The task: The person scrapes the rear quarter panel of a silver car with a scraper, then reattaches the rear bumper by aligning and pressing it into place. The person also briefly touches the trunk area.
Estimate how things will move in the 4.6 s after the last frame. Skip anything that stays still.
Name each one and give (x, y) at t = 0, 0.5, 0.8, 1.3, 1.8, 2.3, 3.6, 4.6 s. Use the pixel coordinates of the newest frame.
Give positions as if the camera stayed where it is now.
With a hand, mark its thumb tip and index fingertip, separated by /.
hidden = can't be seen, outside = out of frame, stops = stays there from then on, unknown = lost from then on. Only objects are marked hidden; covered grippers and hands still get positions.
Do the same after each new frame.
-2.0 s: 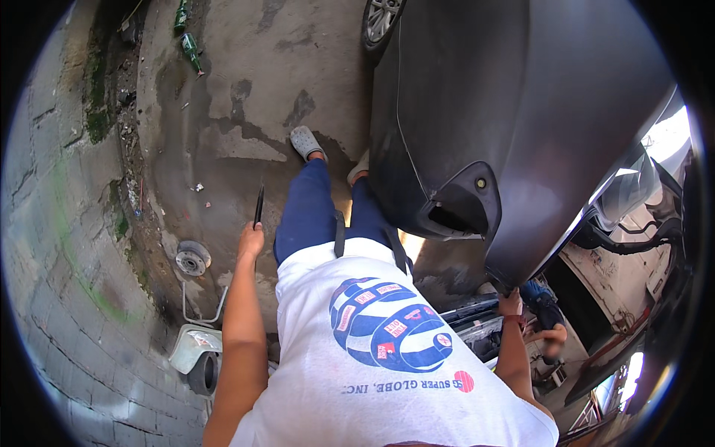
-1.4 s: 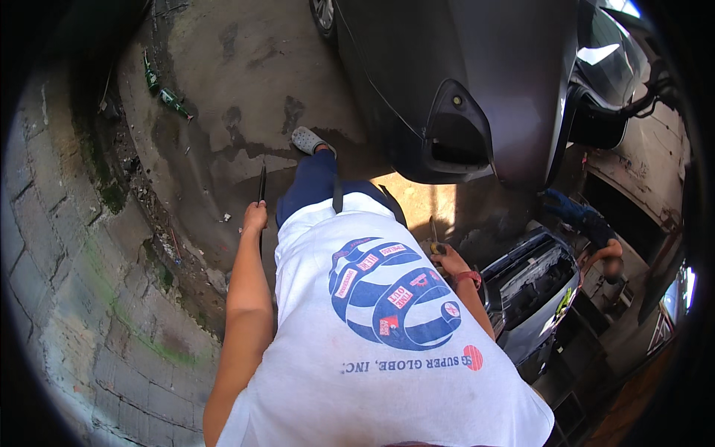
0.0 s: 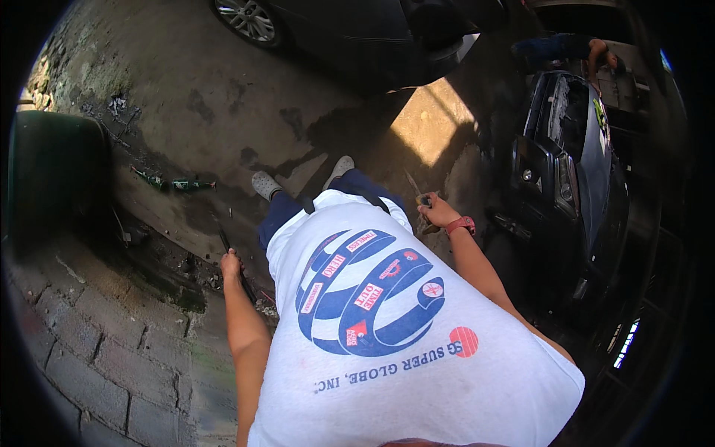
thin black pry bar: (228, 247) (221, 240) (222, 234) (215, 198) (233, 193) (209, 191) (171, 143) (179, 110)
yellow-and-black handled scraper with round dolly: (421, 197) (401, 228) (388, 256) (395, 205) (414, 173) (403, 185) (396, 62) (394, 56)
left hand: (231, 247)/(236, 253) (223, 243)/(229, 248) (224, 239)/(226, 247) (218, 206)/(218, 216) (238, 202)/(227, 212) (215, 198)/(204, 207) (166, 151)/(154, 160) (173, 118)/(162, 128)
right hand: (417, 209)/(425, 196) (395, 240)/(406, 229) (382, 263)/(392, 255) (391, 213)/(399, 208) (412, 178)/(417, 173) (399, 190)/(407, 187) (389, 61)/(402, 70) (385, 53)/(400, 63)

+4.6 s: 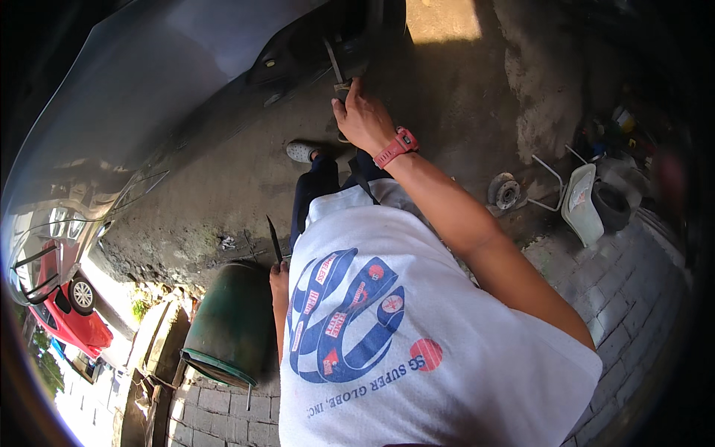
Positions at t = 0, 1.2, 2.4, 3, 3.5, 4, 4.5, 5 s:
thin black pry bar: (277, 249) (272, 242) (276, 240) (282, 244) (296, 241) (300, 256) (247, 269) (237, 262)
yellow-and-black handled scraper with round dolly: (342, 86) (339, 80) (343, 65) (329, 86) (415, 128) (455, 168) (333, 204) (314, 240)
left hand: (282, 260)/(282, 267) (279, 254)/(277, 259) (281, 254)/(281, 258) (287, 257)/(284, 261) (303, 251)/(302, 255) (306, 264)/(304, 267) (251, 278)/(249, 278) (235, 276)/(233, 275)
right hand: (333, 100)/(354, 79) (335, 86)/(357, 66) (333, 83)/(354, 64) (321, 98)/(345, 74) (412, 139)/(419, 125) (449, 178)/(458, 167) (326, 217)/(340, 202) (308, 247)/(321, 236)

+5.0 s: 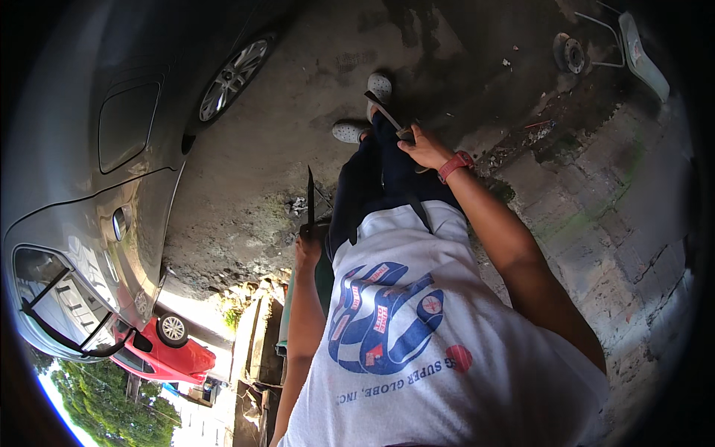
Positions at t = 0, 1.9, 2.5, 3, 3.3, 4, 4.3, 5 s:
thin black pry bar: (311, 208) (283, 84) (285, 74) (285, 69) stops
yellow-and-black handled scraper with round dolly: (402, 132) (319, 46) (285, 42) (265, 43) (264, 41) (267, 26) (274, 10) (268, 8)
left hand: (313, 225)/(311, 227) (287, 86)/(287, 92) (291, 75)/(290, 80) (290, 73)/(288, 75) stops
right hand: (398, 141)/(410, 126) (309, 51)/(317, 49) (277, 48)/(278, 42) (256, 47)/(262, 44) (256, 45)/(263, 41) (256, 29)/(264, 25) (259, 14)/(269, 10) (254, 11)/(263, 10)

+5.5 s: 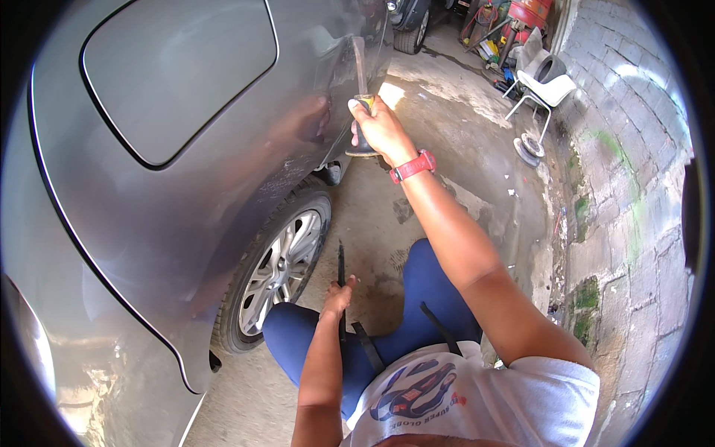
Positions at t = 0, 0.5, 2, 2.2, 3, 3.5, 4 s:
thin black pry bar: (342, 277) (336, 281) (338, 287) (340, 286) (333, 292) (330, 291) (335, 287)
yellow-and-black handled scraper with round dolly: (364, 101) (379, 106) (379, 68) (379, 70) (391, 44) (388, 38) (382, 39)
left hand: (352, 276)/(344, 290) (347, 280)/(341, 293) (349, 288)/(341, 299) stops
right hand: (350, 103)/(355, 108) (365, 103)/(367, 108) (372, 66)/(370, 69) (370, 69)/(367, 75) (380, 40)/(377, 49) (371, 38)/(372, 48) (368, 38)/(372, 48)

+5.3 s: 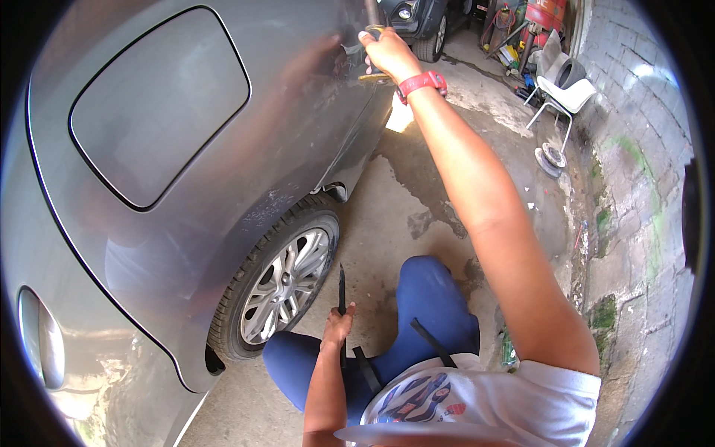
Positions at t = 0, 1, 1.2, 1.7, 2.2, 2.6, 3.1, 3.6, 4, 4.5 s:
yellow-and-black handled scraper with round dolly: (375, 30) (398, 73) (393, 76) (392, 93) (390, 102) (378, 113) (383, 115) (375, 138) (364, 141) (365, 144)
right hand: (360, 35)/(377, 43) (382, 72)/(380, 82) (380, 73)/(379, 84) (380, 88)/(379, 96) (371, 99)/(373, 109) (365, 111)/(367, 119) (370, 113)/(373, 124) (361, 134)/(362, 144) (352, 142)/(359, 150) (355, 152)/(363, 152)

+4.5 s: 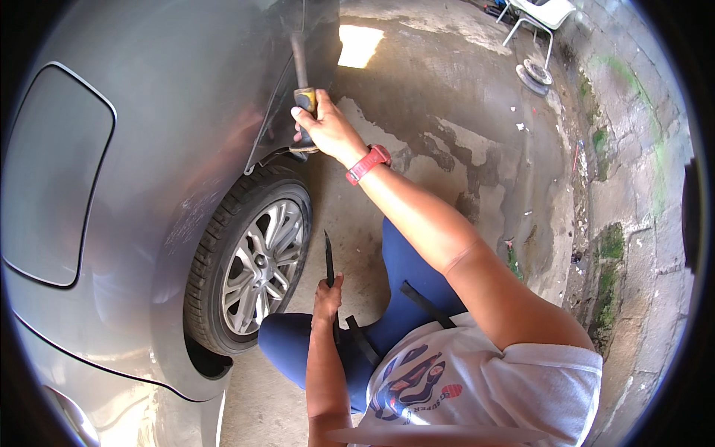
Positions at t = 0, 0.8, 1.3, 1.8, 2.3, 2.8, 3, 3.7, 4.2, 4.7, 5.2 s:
yellow-and-black handled scraper with round dolly: (305, 96) (297, 100) (296, 97) (301, 90) (310, 81) (311, 83) (306, 83) (307, 77) (311, 85) (312, 78) (315, 79)
right hand: (293, 108)/(305, 105) (290, 111)/(302, 106) (290, 105)/(305, 103) (292, 99)/(302, 101) (297, 88)/(308, 91) (301, 90)/(315, 93) (294, 90)/(310, 93) (296, 82)/(314, 82) (299, 95)/(317, 93) (299, 85)/(315, 88) (297, 91)/(312, 88)

